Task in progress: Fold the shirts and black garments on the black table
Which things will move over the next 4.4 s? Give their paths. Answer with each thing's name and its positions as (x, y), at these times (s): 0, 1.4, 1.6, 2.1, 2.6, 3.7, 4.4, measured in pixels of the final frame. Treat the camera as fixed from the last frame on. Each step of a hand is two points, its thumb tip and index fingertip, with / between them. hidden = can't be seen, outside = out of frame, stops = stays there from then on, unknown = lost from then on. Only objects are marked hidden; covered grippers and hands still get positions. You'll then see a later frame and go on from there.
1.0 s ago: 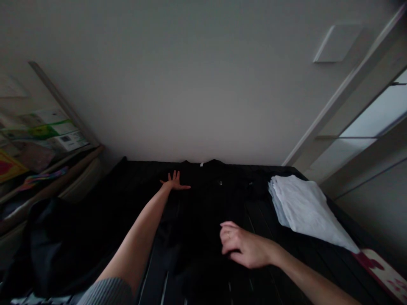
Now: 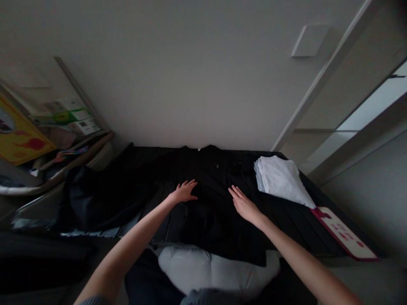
black T-shirt with tiny chest emblem: (209, 199) (202, 201) (201, 203) (202, 202) (205, 202) (218, 195) (216, 196)
left hand: (198, 198)/(197, 182) (156, 244)/(171, 206) (157, 199)/(162, 188) (154, 177)/(146, 172) (156, 166)/(157, 157) (203, 186)/(202, 176) (180, 226)/(179, 230)
right hand: (235, 199)/(229, 189) (252, 258)/(232, 214) (238, 224)/(236, 205) (244, 230)/(246, 202) (238, 226)/(235, 202) unknown

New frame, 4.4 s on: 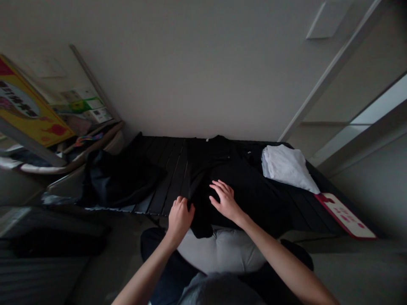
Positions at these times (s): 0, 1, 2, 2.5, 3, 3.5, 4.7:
black T-shirt with tiny chest emblem: (223, 178) (224, 179) (225, 185) (225, 186) (222, 185) (213, 185) (216, 188)
left hand: (190, 203)/(188, 207) (201, 204)/(198, 189) (202, 189)/(199, 178) (204, 188)/(201, 177) (204, 188)/(201, 177) (204, 188)/(201, 177) (206, 172)/(209, 170)
right hand: (213, 197)/(210, 186) (215, 204)/(214, 190) (252, 159)/(253, 154) (259, 150)/(258, 149) (216, 129)/(216, 131) unknown

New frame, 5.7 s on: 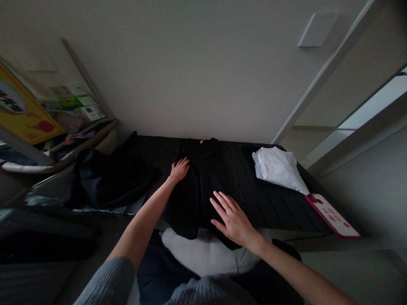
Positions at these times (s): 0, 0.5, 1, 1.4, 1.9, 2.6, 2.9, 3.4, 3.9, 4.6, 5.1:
black T-shirt with tiny chest emblem: (205, 186) (204, 187) (202, 187) (202, 198) (203, 184) (204, 182) (203, 183) (200, 165) (200, 169) stops
left hand: (189, 167)/(190, 161) (176, 192)/(183, 185) (165, 218)/(180, 209) (174, 228)/(184, 214) (178, 195)/(177, 185) (178, 189)/(177, 189) (184, 186)/(180, 181) (180, 145)/(175, 136) (182, 146)/(178, 139) (181, 156)/(179, 154) (187, 160)/(186, 159)
right hand: (213, 221)/(210, 203) (242, 228)/(220, 215) (233, 225)/(214, 227) (231, 236)/(215, 216) (226, 193)/(226, 185) unknown

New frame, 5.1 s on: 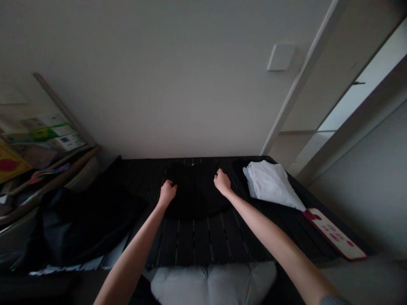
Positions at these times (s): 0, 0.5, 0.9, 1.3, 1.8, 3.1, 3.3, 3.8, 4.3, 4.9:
black T-shirt with tiny chest emblem: (195, 191) (228, 184) (265, 176) (271, 187) stops
black T-shirt with white chest lettering: (79, 223) (79, 223) (79, 223) (79, 223) (79, 223) (176, 200) (177, 200) (186, 207) (187, 219) (194, 226)
left hand: (176, 186)/(174, 184) (224, 178)/(219, 179) (257, 170)/(250, 167) (226, 184)/(220, 179) (178, 204)/(175, 194) (179, 211)/(180, 202) (167, 212)/(161, 203) (174, 229)/(178, 225) (171, 199)/(170, 203) (196, 218)/(194, 199)
right hand: (217, 176)/(217, 174) (251, 168)/(246, 160) (302, 157)/(300, 146) (261, 178)/(258, 169) (226, 200)/(225, 193) (220, 204)/(218, 201) (227, 199)/(227, 199) (237, 196)/(237, 192) unknown

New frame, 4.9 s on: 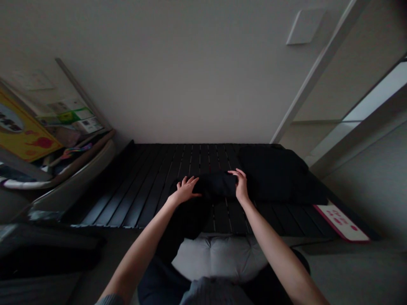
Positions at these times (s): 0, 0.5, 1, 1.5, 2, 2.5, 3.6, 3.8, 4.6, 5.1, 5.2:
black T-shirt with white chest lettering: (198, 201) (198, 207) (193, 197) (194, 198) (193, 205) (192, 206) (201, 200) (202, 200) (202, 198) (195, 186) (195, 184)
left hand: (200, 194)/(199, 179) (213, 189)/(210, 177) (174, 165)/(177, 166) (190, 189)/(180, 175) (167, 212)/(175, 191) (190, 168)/(195, 159) (183, 187)/(186, 185) (175, 179)/(177, 179) (178, 168)/(175, 164) (162, 142)/(162, 141) (163, 144)/(162, 139)
right hand: (235, 178)/(230, 175) (215, 163)/(213, 166) (222, 186)/(223, 183) (233, 162)/(234, 161) (207, 191)/(193, 179) (198, 216)/(197, 217) (234, 172)/(229, 170) (240, 171)/(236, 168) (217, 158)/(221, 151) (225, 138)/(224, 136) (223, 138)/(222, 133)

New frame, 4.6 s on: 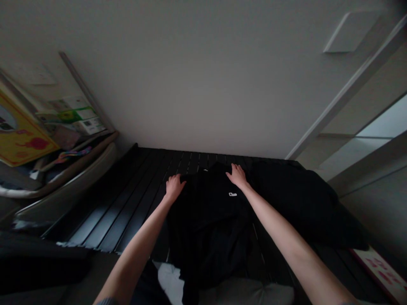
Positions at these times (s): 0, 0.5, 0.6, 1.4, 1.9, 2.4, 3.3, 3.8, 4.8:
black T-shirt with white chest lettering: (210, 222) (203, 207) (203, 203) (199, 206) (197, 206) (207, 221) (208, 223) (202, 216) (219, 218)
left hand: (184, 181)/(180, 176) (168, 151)/(168, 149) (169, 152)/(168, 146) (152, 171)/(154, 166) (165, 200)/(163, 191) (155, 239)/(157, 220) (154, 204)/(150, 192) (159, 181)/(155, 176) (210, 189)/(218, 179)
right hand: (228, 173)/(232, 165) (239, 151)/(237, 148) (236, 151)/(235, 145) (259, 165)/(257, 164) (242, 208)/(226, 204) (269, 245)/(256, 247) (238, 243)/(232, 244) (216, 238)/(209, 237) (231, 224)/(231, 211)

